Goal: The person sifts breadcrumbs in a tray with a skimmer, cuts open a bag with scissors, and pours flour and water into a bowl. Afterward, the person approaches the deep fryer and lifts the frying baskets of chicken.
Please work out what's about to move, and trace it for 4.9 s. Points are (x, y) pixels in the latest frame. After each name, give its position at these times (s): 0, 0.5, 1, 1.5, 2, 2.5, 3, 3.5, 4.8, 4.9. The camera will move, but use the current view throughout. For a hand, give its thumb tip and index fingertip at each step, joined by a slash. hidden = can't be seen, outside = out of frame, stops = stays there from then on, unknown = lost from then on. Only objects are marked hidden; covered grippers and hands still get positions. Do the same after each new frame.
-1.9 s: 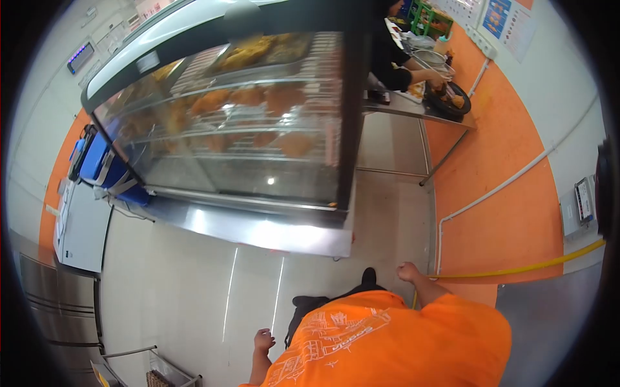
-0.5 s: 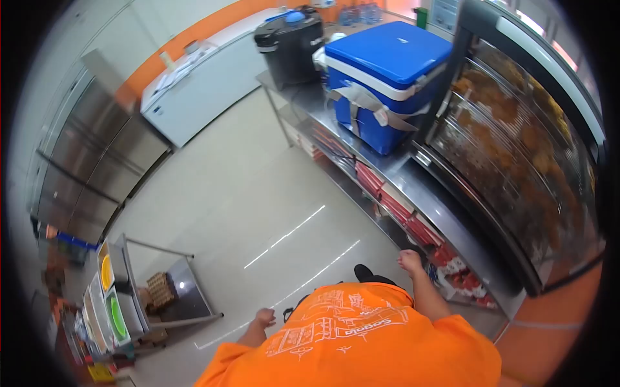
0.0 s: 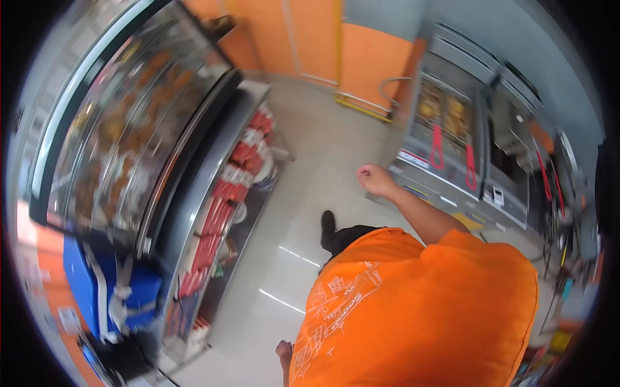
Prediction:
left hand: (289, 338)/(288, 340) (299, 265)/(297, 263) (325, 289)/(320, 286) (304, 244)/(302, 245) (310, 232)/(308, 234) (312, 233)/(309, 235) (311, 247)/(306, 246) (307, 261)/(303, 260) (313, 257)/(309, 257) (315, 255)/(312, 255)
right hand: (360, 175)/(358, 176) (473, 163)/(479, 158) (463, 168)/(463, 170) (463, 169)/(461, 171) (495, 198)/(509, 201) (491, 198)/(503, 203) (476, 163)/(481, 162) (458, 174)/(470, 163) (420, 188)/(420, 170) (425, 196)/(428, 177)

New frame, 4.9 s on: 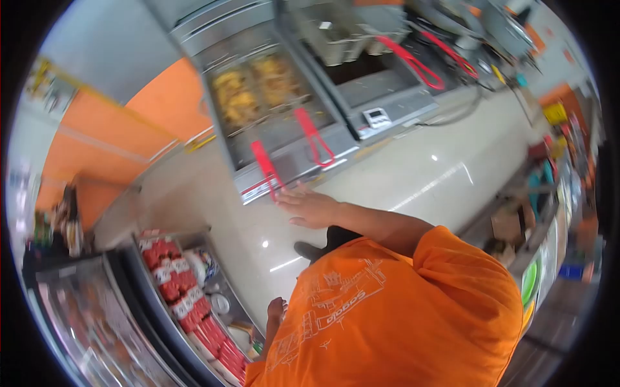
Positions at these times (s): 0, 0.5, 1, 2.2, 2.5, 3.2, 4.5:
left hand: (284, 302)/(283, 302) (274, 260)/(274, 254) (372, 288)/(371, 283) (492, 355)/(491, 352) (499, 335)/(498, 329) (540, 295)/(540, 293) (570, 234)/(570, 233)
right hand: (295, 221)/(282, 201) (420, 320)/(419, 320) (393, 373)/(388, 372) unknown

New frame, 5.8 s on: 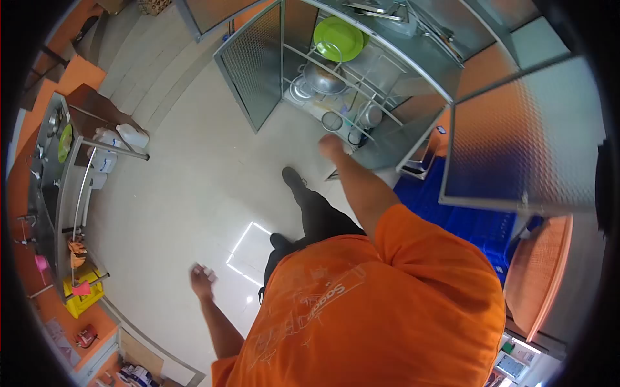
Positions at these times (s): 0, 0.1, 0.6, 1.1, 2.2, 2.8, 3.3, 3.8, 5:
left hand: (201, 269)/(199, 266) (228, 286)/(227, 282) (265, 302)/(267, 301) (307, 310)/(307, 308) (389, 334)/(387, 331) (387, 350)/(386, 347) (418, 385)/(417, 382) (418, 379)/(417, 377) outside
right hand: (322, 141)/(323, 141) (340, 110)/(342, 112) (361, 96)/(361, 97) (359, 84)/(359, 79) outside outside outside outside outside

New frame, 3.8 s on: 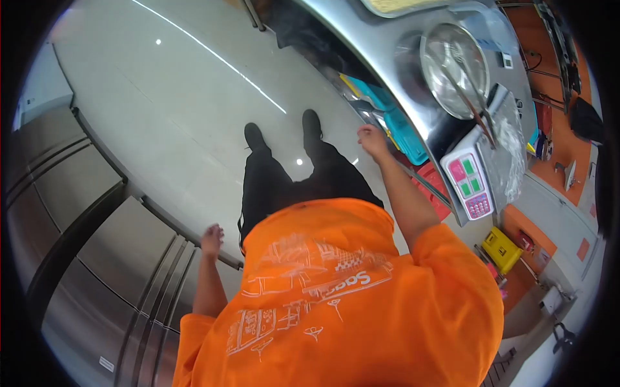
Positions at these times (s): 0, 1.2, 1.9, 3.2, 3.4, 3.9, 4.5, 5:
teal storage box lid: (368, 94) (370, 65) (356, 68) (368, 91) (368, 91) (368, 91) hidden hidden
clear plastic bag of flour: hidden (355, 54) (306, 102) (208, 129) (202, 97) (346, 90) outside outside
left hand: (218, 229)/(220, 227) (369, 62)/(357, 59) (300, 113)/(299, 121) (189, 174)/(191, 180) (180, 145)/(168, 119) (297, 49)/(290, 33) outside outside
right hand: (360, 131)/(360, 128) (402, 84)/(393, 84) (387, 89)/(385, 90) (225, 107)/(227, 96) (213, 108)/(220, 88) (350, 111)/(362, 89) (434, 11)/(430, 7) (448, 0)/outside

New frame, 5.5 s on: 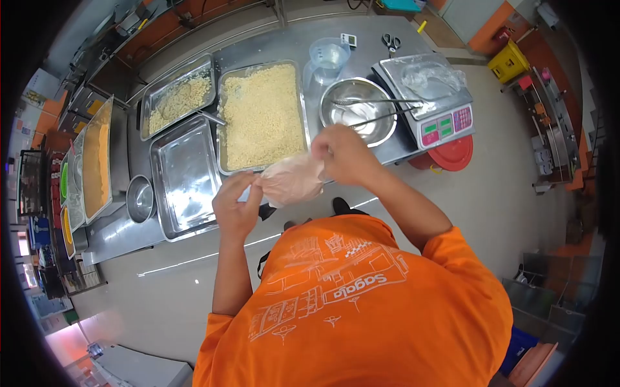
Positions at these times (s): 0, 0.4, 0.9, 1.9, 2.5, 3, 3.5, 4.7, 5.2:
clear plastic bag of flour: (291, 181) (285, 185) (279, 181) (297, 175) (308, 167) (300, 169) (292, 176) (271, 179) (272, 175)
left hand: (250, 180)/(247, 175) (246, 184)/(245, 179) (249, 175)/(249, 177) (261, 171)/(256, 172) (270, 166)/(267, 162) (273, 164)/(269, 164) (270, 164)/(264, 163) (244, 170)/(237, 167) (248, 169)/(241, 168)
right hand: (321, 174)/(318, 175) (325, 159)/(322, 158) (315, 159)/(313, 159) (437, 118)/(443, 113) (464, 131)/(467, 124) (321, 160)/(315, 149) (313, 160)/(309, 158) (298, 150)/(295, 149) (286, 150)/(279, 140)

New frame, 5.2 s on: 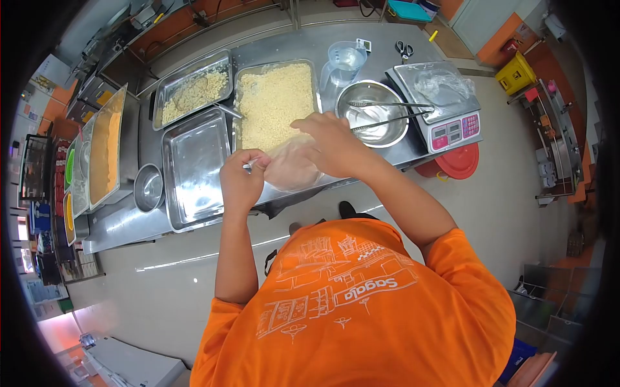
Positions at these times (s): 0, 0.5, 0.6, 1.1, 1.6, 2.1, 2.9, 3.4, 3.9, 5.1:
clear plastic bag of flour: (292, 164) (297, 169) (293, 172) (295, 167) (297, 166) (300, 169) (302, 170) (298, 166) (321, 140) (325, 144)
black-handled scissors: (404, 52) (404, 52) (404, 52) (404, 52) (404, 52) (404, 52) (404, 52) (404, 52) (404, 52) (435, 88)
left hand: (268, 158)/(261, 157) (270, 157)/(264, 157) (268, 156)/(264, 157) (259, 152)/(255, 154) (268, 155)/(264, 148) (284, 160)/(279, 156) (286, 163)/(280, 159) (274, 157)/(270, 153) (297, 150)/(298, 142) (320, 133)/(317, 131)
right hand: (308, 140)/(301, 131) (307, 150)/(308, 150) (306, 158)/(306, 157) (325, 148)/(326, 147) (326, 143)/(326, 141) (321, 153)/(324, 151) (319, 152)/(324, 151) (316, 143)/(320, 140) (413, 56)/(410, 51) (438, 96)/(431, 83)

